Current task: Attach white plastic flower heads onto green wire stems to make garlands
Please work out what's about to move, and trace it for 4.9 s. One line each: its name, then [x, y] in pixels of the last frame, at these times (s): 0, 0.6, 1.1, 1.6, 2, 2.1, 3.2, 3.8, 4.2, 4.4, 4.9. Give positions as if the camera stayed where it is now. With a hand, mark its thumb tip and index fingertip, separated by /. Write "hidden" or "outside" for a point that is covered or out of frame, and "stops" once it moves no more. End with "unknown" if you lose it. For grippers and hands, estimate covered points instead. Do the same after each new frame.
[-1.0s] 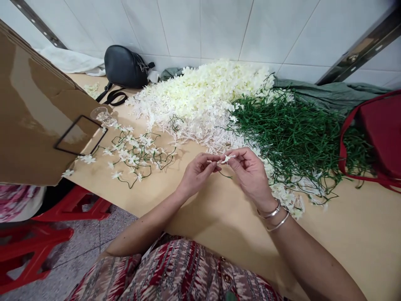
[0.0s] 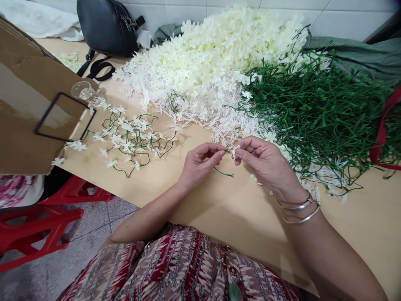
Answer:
green wire stem: [215, 168] [216, 168] [215, 168] [216, 170] [216, 169] [215, 170] [217, 168] [226, 185] [224, 185] [217, 184] [217, 184]
white plastic flower head: [234, 152] [232, 151] [228, 152] [227, 153] [227, 152] [228, 151] [226, 151] [234, 170] stops
white plastic flower head: hidden hidden hidden hidden hidden hidden hidden hidden hidden [247, 137] [225, 147]
left hand: [228, 152]/[227, 152] [229, 153]/[225, 155] [227, 152]/[223, 155] [227, 153]/[223, 157] [227, 152]/[224, 155] [227, 151]/[224, 154] [229, 152]/[224, 156] [227, 170]/[230, 172] [230, 168]/[230, 168] [226, 160]/[227, 156] [223, 151]/[220, 149]
right hand: [232, 151]/[236, 151] [228, 151]/[233, 152] [224, 151]/[229, 152] [223, 152]/[228, 154] [225, 150]/[229, 151] [227, 148]/[228, 148] [223, 151]/[228, 151] [261, 136]/[260, 133] [256, 135]/[247, 127] [250, 134]/[244, 136] [232, 146]/[231, 147]

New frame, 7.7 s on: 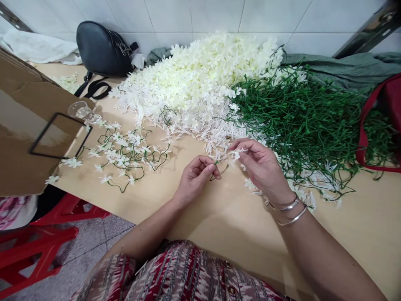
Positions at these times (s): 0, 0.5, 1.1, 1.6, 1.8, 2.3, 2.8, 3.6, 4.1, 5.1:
green wire stem: [219, 171] [215, 183] [215, 185] [217, 187] [217, 188] [220, 182] [222, 181] [221, 181] [215, 177] [210, 176]
white plastic flower head: hidden [234, 189] [231, 191] [234, 187] [233, 186] hidden hidden hidden [224, 169] hidden
white plastic flower head: [236, 154] [227, 165] [224, 166] [223, 168] [223, 169] [228, 163] [224, 167] [222, 166] [207, 154] [207, 159]
left hand: [216, 166]/[213, 168] [221, 166]/[216, 170] [222, 167]/[218, 171] [223, 170]/[219, 174] [223, 170]/[219, 174] [223, 168]/[222, 170] [224, 166]/[224, 176] [223, 167]/[221, 179] [209, 158]/[212, 165] [211, 160]/[213, 168]
right hand: [235, 153]/[235, 153] [225, 166]/[226, 168] [221, 165]/[222, 168] [220, 170]/[223, 172] [220, 171]/[223, 173] [225, 164]/[228, 166] [222, 166]/[226, 166] [220, 167]/[227, 168] [231, 149]/[225, 152] [214, 167]/[205, 161]

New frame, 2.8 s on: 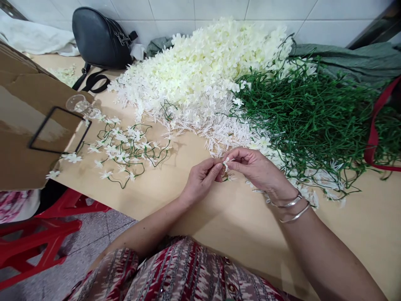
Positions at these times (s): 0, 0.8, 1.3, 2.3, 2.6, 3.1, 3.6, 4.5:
green wire stem: [222, 178] [222, 178] [215, 174] [211, 173] [155, 134] [155, 148] hidden hidden
green wire stem: hidden hidden hidden hidden hidden [257, 136] [299, 124] [213, 204]
white plastic flower head: [226, 164] [223, 163] [208, 151] [208, 156] [146, 126] hidden hidden hidden
left hand: [225, 164]/[225, 174] [224, 164]/[222, 176] [210, 155]/[213, 162] [212, 157]/[213, 165] [153, 135]/[171, 135] [167, 135]/[189, 136] [210, 158]/[215, 157] [222, 167]/[227, 162]
right hand: [224, 164]/[227, 164] [222, 164]/[228, 165] [233, 146]/[226, 149] [215, 164]/[206, 158] [229, 155]/[222, 146] [253, 137]/[250, 129] [297, 128]/[295, 126] [234, 146]/[231, 146]

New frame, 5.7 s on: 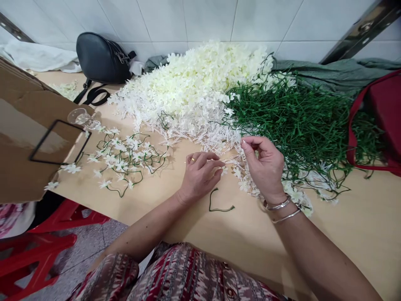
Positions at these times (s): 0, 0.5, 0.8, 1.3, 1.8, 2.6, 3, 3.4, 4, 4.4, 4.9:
green wire stem: [211, 209] [211, 209] [211, 209] [211, 209] [211, 209] [204, 204] [204, 204] [210, 202] [206, 175] [208, 176] [205, 179]
white plastic flower head: [242, 144] [235, 146] [215, 156] [220, 159] [222, 156] [231, 151] [231, 151] [231, 150] [225, 159] [222, 163] [220, 163]
left hand: [220, 167]/[222, 165] [217, 163]/[216, 165] [210, 155]/[210, 152] [219, 160]/[217, 158] [216, 162]/[215, 156] [212, 179]/[212, 177] [210, 181]/[207, 184] [218, 186]/[215, 185] [218, 160]/[215, 157] [220, 164]/[218, 161] [219, 164]/[216, 163]
right hand: [243, 145]/[241, 143] [237, 148]/[233, 147] [221, 161]/[222, 157] [221, 161]/[228, 154] [224, 157]/[224, 158] [232, 151]/[234, 150] [231, 152]/[234, 151] [231, 151]/[234, 150] [224, 158]/[224, 158] [221, 162]/[221, 162] [218, 163]/[220, 163]

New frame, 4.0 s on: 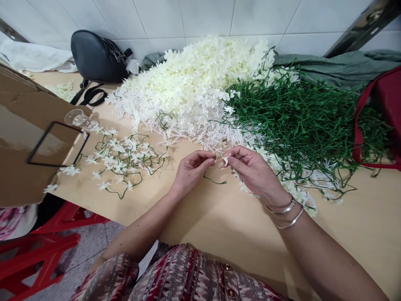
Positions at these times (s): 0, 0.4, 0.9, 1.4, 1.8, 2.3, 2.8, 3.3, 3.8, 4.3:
green wire stem: [206, 176] [208, 178] [205, 180] [204, 182] [211, 181] [209, 184] [208, 186] [212, 205] [213, 201] [213, 201]
white plastic flower head: [226, 160] [223, 163] [220, 164] [217, 165] [225, 160] [222, 163] [221, 164] [226, 184] stops
left hand: [218, 160]/[215, 157] [221, 165]/[219, 161] [220, 165]/[217, 163] [221, 165]/[216, 167] [220, 163]/[221, 162] [218, 165]/[220, 167] [218, 166]/[220, 168] [225, 188]/[215, 188] [215, 165]/[215, 164] [220, 144]/[220, 142]
right hand: [225, 158]/[225, 158] [222, 162]/[222, 162] [218, 163]/[220, 164] [216, 162]/[221, 165] [224, 158]/[226, 158] [220, 161]/[223, 163] [217, 165]/[222, 165] [238, 151]/[238, 153] [241, 147]/[238, 150] [244, 142]/[246, 140]

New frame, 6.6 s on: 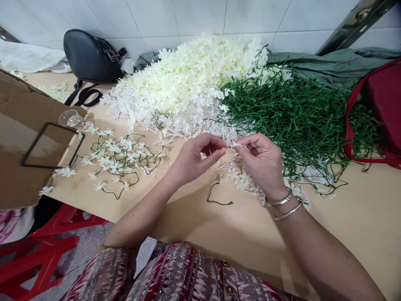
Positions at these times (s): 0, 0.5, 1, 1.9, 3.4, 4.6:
green wire stem: [209, 200] [225, 191] [205, 180] stops
white plastic flower head: [232, 145] [237, 144] [228, 156] [225, 158] [217, 162] [218, 162]
left hand: [228, 155]/[224, 154] [231, 203]/[225, 201] [218, 156]/[216, 159] [219, 158]/[215, 163] [217, 160]/[212, 166] [215, 161]/[213, 165]
right hand: [233, 146]/[237, 146] [234, 146]/[238, 145] [225, 154]/[227, 153] [222, 157]/[224, 155] [216, 158]/[219, 161] [216, 162]/[219, 160]

